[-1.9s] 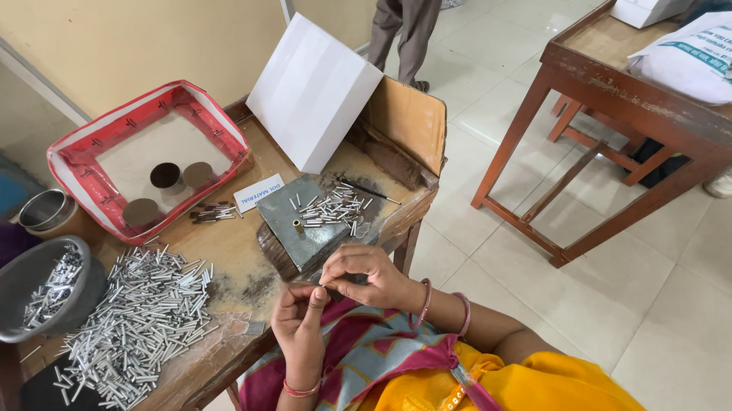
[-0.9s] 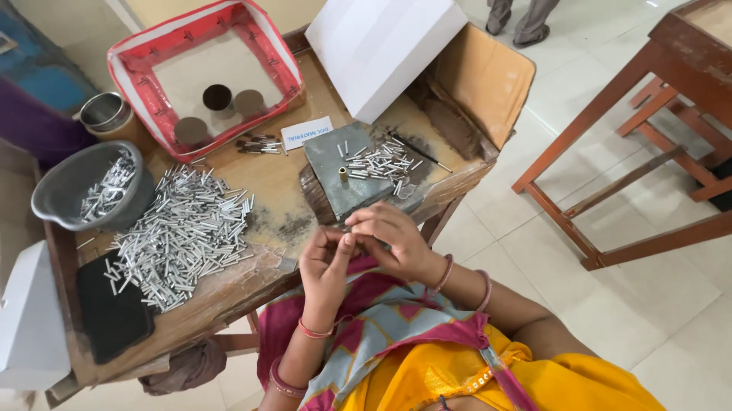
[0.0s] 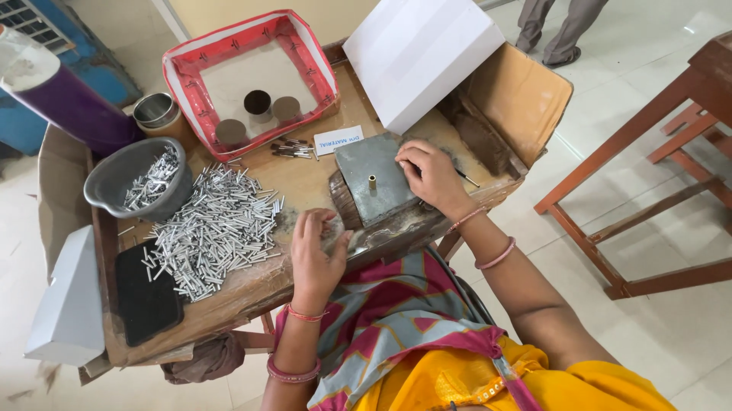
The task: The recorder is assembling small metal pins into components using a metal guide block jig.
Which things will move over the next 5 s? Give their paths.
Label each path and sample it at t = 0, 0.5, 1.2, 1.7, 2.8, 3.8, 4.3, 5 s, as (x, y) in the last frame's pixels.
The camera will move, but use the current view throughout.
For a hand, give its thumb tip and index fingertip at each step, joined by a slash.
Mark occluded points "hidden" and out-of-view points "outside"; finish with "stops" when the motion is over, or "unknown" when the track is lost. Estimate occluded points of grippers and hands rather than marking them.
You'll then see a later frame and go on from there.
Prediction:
small bunch of silver metal pins: (408, 175) (427, 174) stops
small silver metal pin: hidden hidden hidden hidden hidden hidden (360, 241) (386, 244)
left hand: (346, 233)/(332, 215) (342, 246)/(331, 209) (348, 235)/(345, 221) (350, 240)/(333, 212) (372, 268)/(369, 265) (283, 265)/(283, 258) (351, 245)/(354, 238) (388, 245)/(388, 238)
right hand: (402, 164)/(400, 160) (365, 230)/(360, 221) (355, 227)/(355, 215) (375, 243)/(373, 233) (381, 270)/(381, 270) (391, 242)/(391, 238) stops

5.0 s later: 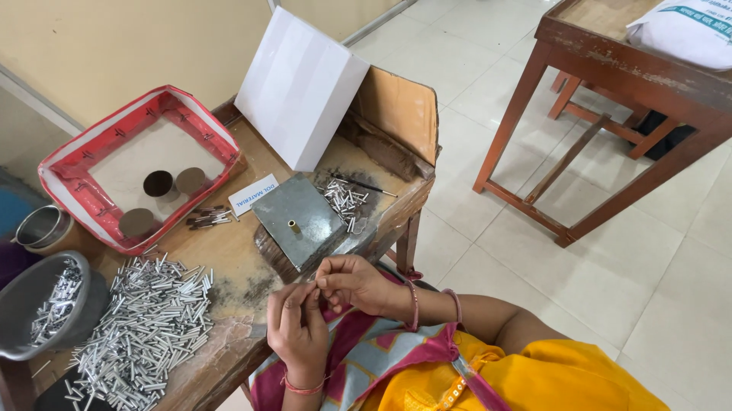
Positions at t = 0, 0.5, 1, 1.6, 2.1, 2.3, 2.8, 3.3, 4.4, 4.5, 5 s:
small silver metal pin: (315, 287) (315, 287) (316, 288) (322, 289) (323, 289) (320, 290) (319, 295) (327, 296) (331, 300) (327, 295) hidden
left hand: (313, 289)/(309, 284) (309, 302)/(310, 291) (317, 295)/(305, 297) (323, 295)/(313, 298) (323, 296)/(312, 296) (324, 295)/(313, 296) (318, 299)/(311, 299) (319, 298)/(323, 303) (329, 301)/(325, 308) (324, 298)/(317, 302) (285, 288)/(244, 268)
right hand: (324, 278)/(322, 282) (326, 289)/(316, 289) (335, 283)/(330, 281) (334, 284)/(328, 284) (327, 297)/(312, 279) (333, 290)/(317, 285) (328, 293)/(321, 286) (334, 297)/(331, 289) (337, 298)/(336, 299) (335, 294)/(336, 298) (318, 233)/(312, 228)

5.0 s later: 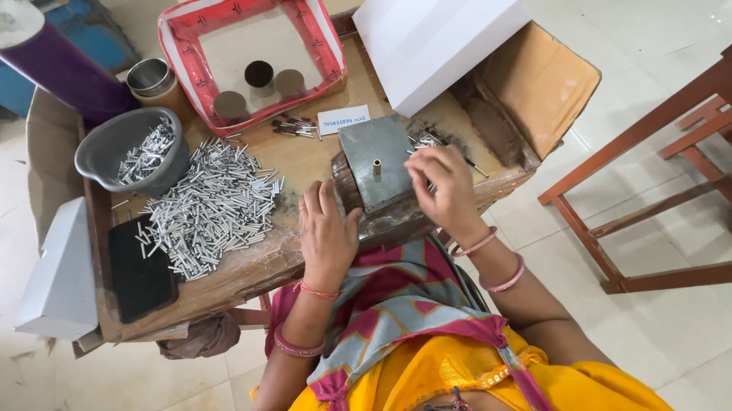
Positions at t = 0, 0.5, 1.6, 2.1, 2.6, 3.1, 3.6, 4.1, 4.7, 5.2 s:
left hand: (356, 212)/(329, 178) (343, 211)/(335, 186) (356, 199)/(357, 192) (356, 203)/(340, 172) (379, 231)/(384, 202) (364, 215)/(363, 213) (326, 211)/(324, 211) (338, 219)/(335, 218) (296, 193)/(289, 178) (285, 193)/(284, 189)
right hand: (413, 172)/(410, 164) (356, 201)/(355, 193) (379, 236)/(378, 227) (382, 238)/(379, 227) (394, 216)/(391, 217) (383, 221)/(383, 208) (373, 213)/(378, 207) (355, 227)/(350, 204) (373, 221)/(372, 216) (376, 230)/(376, 226)

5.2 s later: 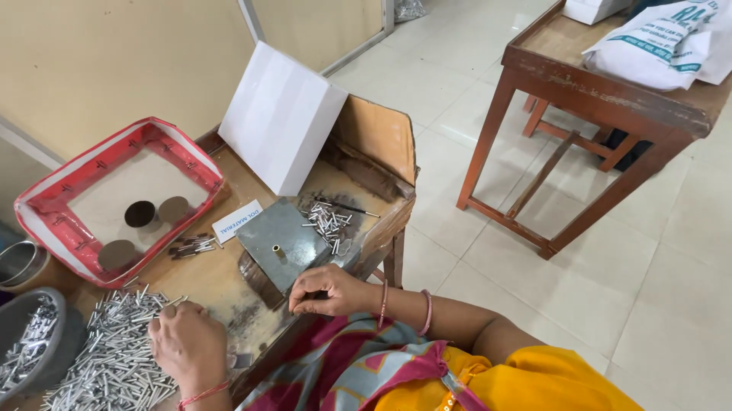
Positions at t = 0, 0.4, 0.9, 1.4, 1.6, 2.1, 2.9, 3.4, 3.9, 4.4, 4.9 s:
small silver metal pin: hidden hidden (291, 292) hidden hidden hidden (305, 294) (303, 294) (301, 296) (303, 297) (230, 313)
left hand: (201, 316)/(200, 312) (260, 304)/(257, 298) (289, 295)/(282, 289) (292, 300)/(293, 294) (293, 305)/(294, 296) (292, 305)/(294, 298) (304, 300)/(295, 302) (304, 300)/(294, 301) (304, 301)/(294, 302) (306, 303)/(294, 305) (235, 319)/(224, 326)
right hand: (298, 311)/(296, 308) (297, 310)/(294, 306) (300, 283)/(294, 285) (304, 288)/(302, 292) (308, 293)/(300, 293) (306, 301)/(298, 300) (317, 287)/(314, 285) (315, 292)/(308, 289) (315, 289)/(297, 288) (308, 297)/(293, 286) (280, 306)/(275, 300)

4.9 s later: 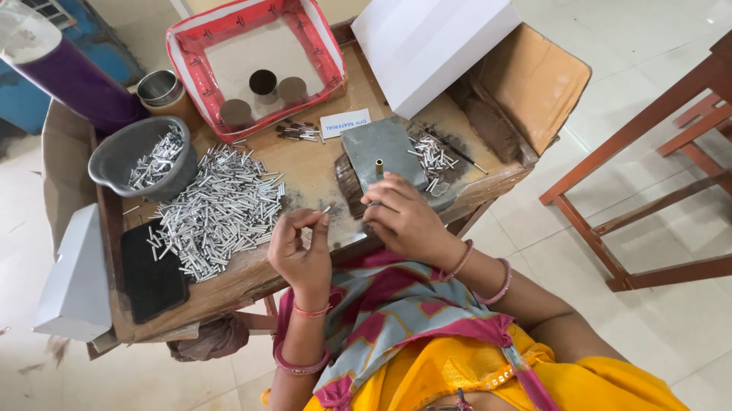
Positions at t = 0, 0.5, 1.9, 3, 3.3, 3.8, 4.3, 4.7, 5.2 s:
small silver metal pin: (326, 210) (343, 215) (381, 229) (387, 227) stops
left hand: (328, 217)/(318, 219) (340, 222)/(333, 222) (374, 229)/(374, 236) (379, 228)/(380, 238) (383, 228)/(380, 235) (384, 228)/(385, 235) stops
right hand: (371, 223)/(370, 216) (379, 222)/(377, 216) (395, 237)/(396, 228) (401, 233)/(399, 223) (403, 232)/(403, 225) (405, 227)/(410, 221) (406, 229)/(405, 224) (408, 233)/(407, 228) (406, 235)/(406, 229)

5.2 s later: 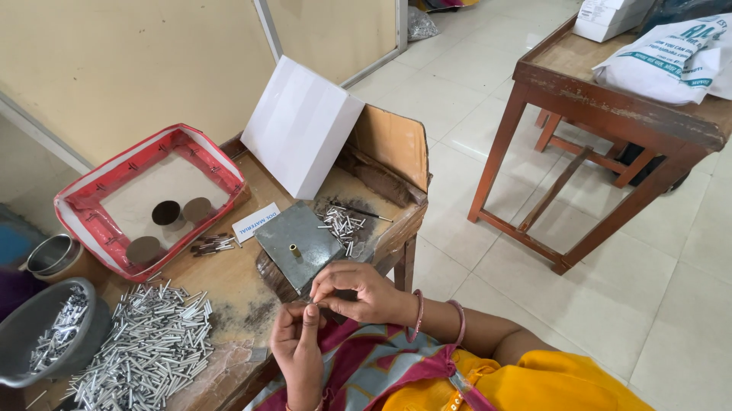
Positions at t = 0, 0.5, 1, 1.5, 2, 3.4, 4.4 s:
left hand: (311, 307)/(315, 312) (316, 308)/(318, 314) (307, 307)/(310, 312) (311, 307)/(313, 313) (287, 312)/(248, 295) (277, 302)/(274, 293) (281, 309)/(281, 298)
right hand: (323, 306)/(320, 301) (322, 304)/(319, 299) (320, 309)/(308, 300) (322, 309)/(311, 302) (313, 248)/(304, 230) (286, 298)/(282, 288) (314, 311)/(311, 302)

